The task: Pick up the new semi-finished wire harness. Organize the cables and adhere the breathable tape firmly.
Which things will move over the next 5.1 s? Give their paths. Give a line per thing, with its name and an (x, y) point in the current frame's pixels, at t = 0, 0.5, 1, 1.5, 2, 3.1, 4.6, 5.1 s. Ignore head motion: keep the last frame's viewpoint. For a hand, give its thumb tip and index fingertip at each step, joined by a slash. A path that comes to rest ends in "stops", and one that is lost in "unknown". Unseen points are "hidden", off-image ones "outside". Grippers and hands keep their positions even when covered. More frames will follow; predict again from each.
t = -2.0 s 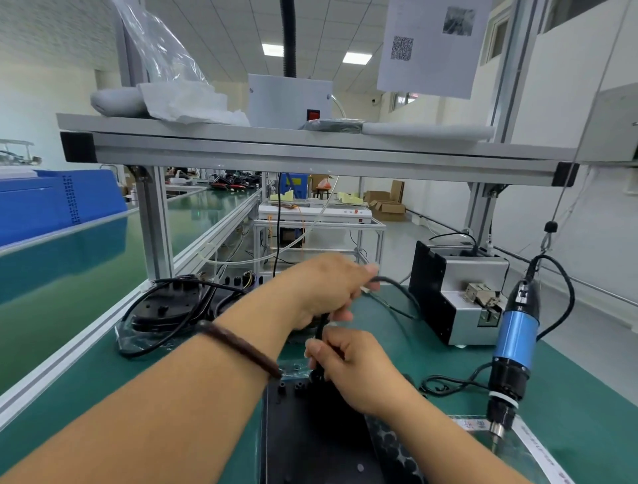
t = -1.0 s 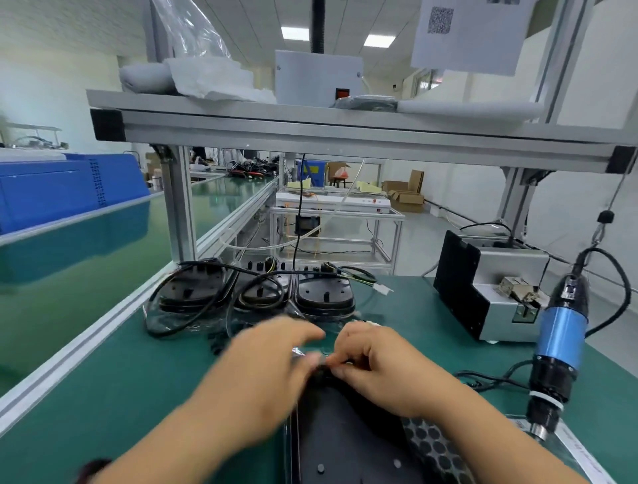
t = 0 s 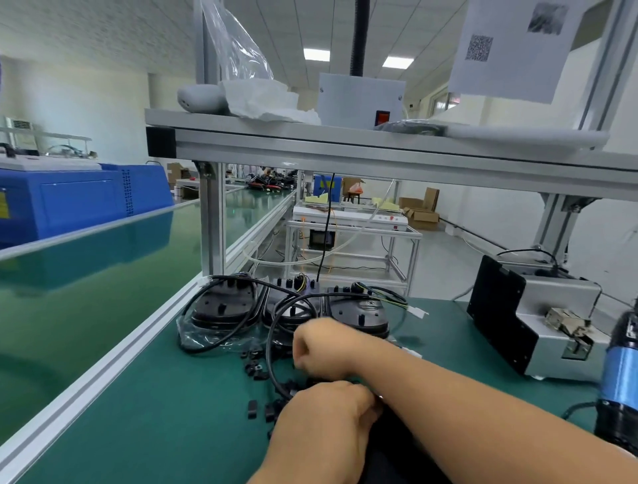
black oval housing with cable: (394, 454) outside outside outside outside outside outside outside
small black cable clamp: hidden (387, 382) (382, 391) (384, 398) (382, 398) (386, 405) (377, 411) (378, 408)
left hand: (380, 398)/(385, 379) (369, 388)/(379, 390) (375, 397)/(382, 408) (373, 412)/(380, 415) (376, 409)/(379, 408) (376, 395)/(385, 375) (370, 399)/(386, 400) (370, 395)/(399, 395)
right hand: (301, 356)/(303, 360) (382, 376)/(385, 365) (376, 384)/(381, 377) (373, 386)/(376, 381) (377, 384)/(375, 379) (376, 391)/(383, 396) (503, 412)/(494, 416) (425, 362)/(428, 374)

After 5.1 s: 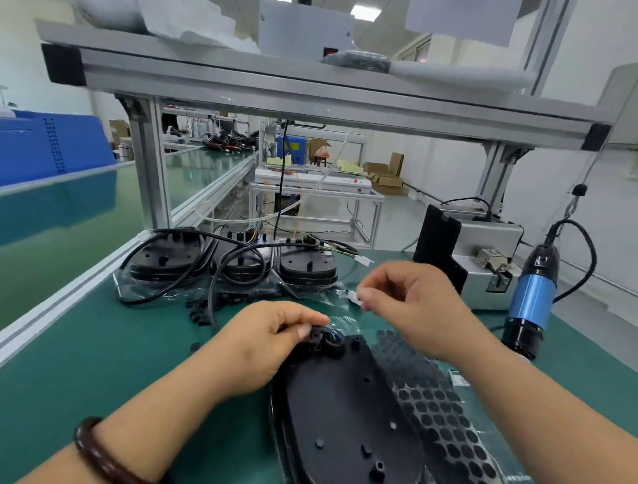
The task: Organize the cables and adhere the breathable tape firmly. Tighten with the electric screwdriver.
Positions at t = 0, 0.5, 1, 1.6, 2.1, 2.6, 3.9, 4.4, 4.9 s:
blue and black electric screwdriver: (531, 299) (531, 299) (531, 299) (531, 299) (531, 299) (531, 299) (557, 260) (379, 192) (378, 204)
small black cable clamp: (314, 337) (313, 334) (312, 336) (301, 341) (302, 343) (303, 341) (313, 340) (321, 342) (324, 342)
small black screw: (360, 300) (315, 326) (312, 333) (308, 334) (308, 337) hidden hidden hidden hidden
left hand: (309, 327)/(334, 324) (304, 326)/(327, 318) (303, 326)/(326, 323) (311, 358)/(320, 313) (311, 359)/(311, 327) (317, 352)/(320, 336) (321, 352)/(320, 334) (334, 355)/(328, 341) (336, 354)/(327, 340)
right hand: (358, 293)/(360, 302) (318, 321)/(317, 327) (316, 340)/(315, 337) (316, 334)/(313, 339) (323, 345)/(331, 353) (338, 346)/(310, 344) (549, 224)/(523, 255) (342, 176)/(352, 174) (348, 190)/(352, 188)

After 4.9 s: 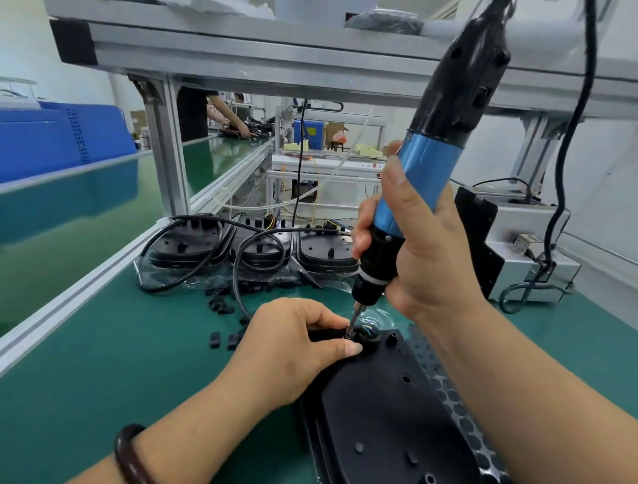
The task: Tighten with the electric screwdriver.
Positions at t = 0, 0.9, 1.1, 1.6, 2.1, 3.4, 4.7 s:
black oval housing with cable: (384, 411) (385, 411) (385, 410) (385, 410) (385, 410) (385, 418) (387, 397)
blue and black electric screwdriver: (419, 180) (378, 184) (378, 183) (380, 187) (378, 186) (402, 197) (578, 242)
left hand: (362, 347)/(353, 332) (363, 349)/(353, 336) (363, 350)/(353, 334) (362, 350)/(354, 340) (363, 350)/(355, 334) (352, 359)/(354, 331) (362, 346)/(370, 328)
right hand: (380, 166)/(383, 164) (337, 186)/(336, 163) (330, 187)/(336, 167) (333, 190)/(332, 180) (339, 192)/(333, 171) (339, 194)/(330, 175) (520, 228)/(523, 237)

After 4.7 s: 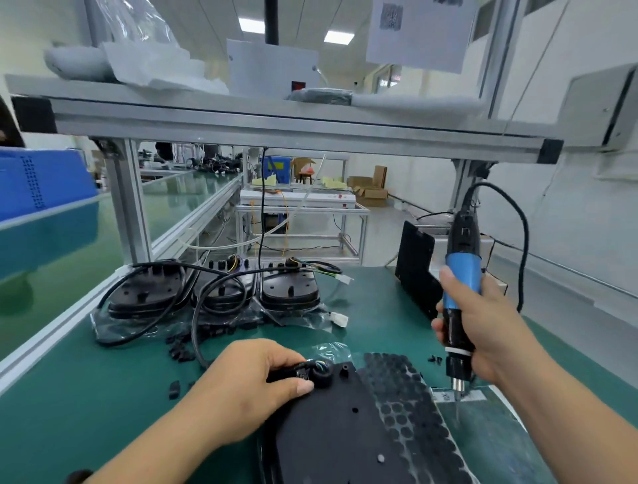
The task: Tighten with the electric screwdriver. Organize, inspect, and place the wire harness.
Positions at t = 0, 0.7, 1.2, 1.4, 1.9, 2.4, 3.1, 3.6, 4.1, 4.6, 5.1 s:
black oval housing with cable: (331, 429) (323, 418) stops
blue and black electric screwdriver: (463, 281) (476, 298) (481, 300) (476, 300) (499, 312) stops
clear sheet of black round stickers: (411, 419) (411, 419) (411, 419) (398, 393) (397, 408) (396, 392) (398, 385) (440, 467) stops
black round sticker: hidden hidden hidden hidden hidden hidden hidden (370, 304) (362, 293) (365, 295) (359, 313)
left hand: (315, 382)/(321, 364) (319, 355)/(321, 348) (367, 335)/(368, 333) (360, 340)/(366, 342) (346, 346)/(359, 330) (356, 326)/(362, 303) (361, 324)/(359, 302) (349, 311)/(357, 282) (333, 315)/(348, 286) (334, 316)/(350, 288) (305, 309)/(322, 270)
right hand: (442, 262)/(448, 269) (460, 277)/(450, 292) (457, 296)/(465, 303) (462, 299)/(467, 305) (364, 336)/(359, 343) (364, 315)/(370, 328) (371, 312)/(374, 326) (374, 301)/(372, 317) (368, 297)/(360, 299) (365, 291)/(365, 300) (355, 307)/(362, 318)

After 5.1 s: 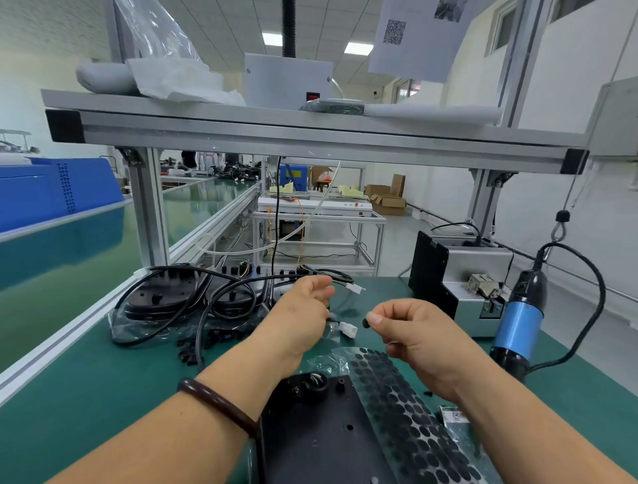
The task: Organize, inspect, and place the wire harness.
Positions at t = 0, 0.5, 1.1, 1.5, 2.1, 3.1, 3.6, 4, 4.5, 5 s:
black oval housing with cable: (321, 434) (321, 434) (335, 449) (338, 454) (340, 453) (336, 453) (338, 451) (339, 451) (315, 440) (319, 432)
black round sticker: (366, 323) (359, 393) (352, 411) (348, 413) (348, 415) hidden hidden hidden hidden hidden
left hand: (312, 317)/(331, 278) (288, 356)/(306, 324) (319, 415)/(309, 342) (324, 415)/(339, 382) (314, 428)/(357, 386) (299, 435)/(343, 365) (318, 428)/(367, 379) (321, 435)/(349, 399) (209, 281)/(205, 280) (234, 245)/(245, 256)
right hand: (362, 317)/(369, 328) (353, 397)/(364, 405) (344, 406)/(352, 419) (344, 404)/(357, 418) (342, 405)/(358, 421) (386, 370)/(383, 371) (385, 367)/(382, 365) (364, 379)/(350, 368) (335, 391)/(330, 393) (362, 350)/(352, 344)

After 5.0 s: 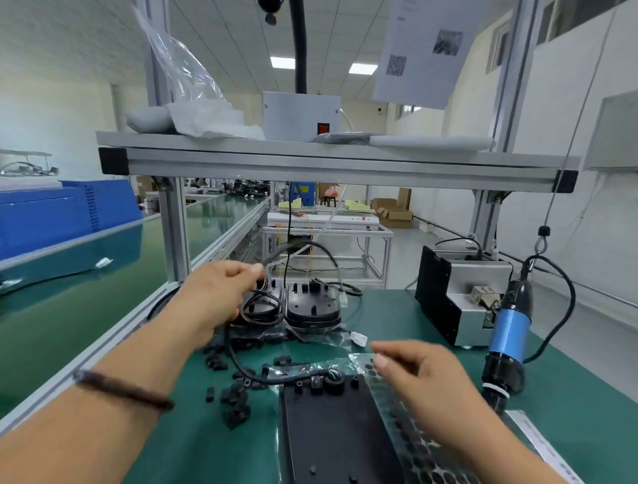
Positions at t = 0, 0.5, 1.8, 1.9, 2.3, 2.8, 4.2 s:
black oval housing with cable: (334, 434) (334, 438) (328, 429) (325, 420) (293, 387) (127, 403) outside
left hand: (259, 262)/(268, 272) outside/(387, 475) (296, 372)/(277, 378) (294, 368)/(271, 361) (245, 355)/(214, 355) (42, 380)/outside outside
right hand: (372, 355)/(364, 349) (409, 305)/(387, 316) (369, 391)/(403, 412) (363, 382)/(399, 409) (324, 347)/(316, 383) (163, 346)/(146, 374) outside

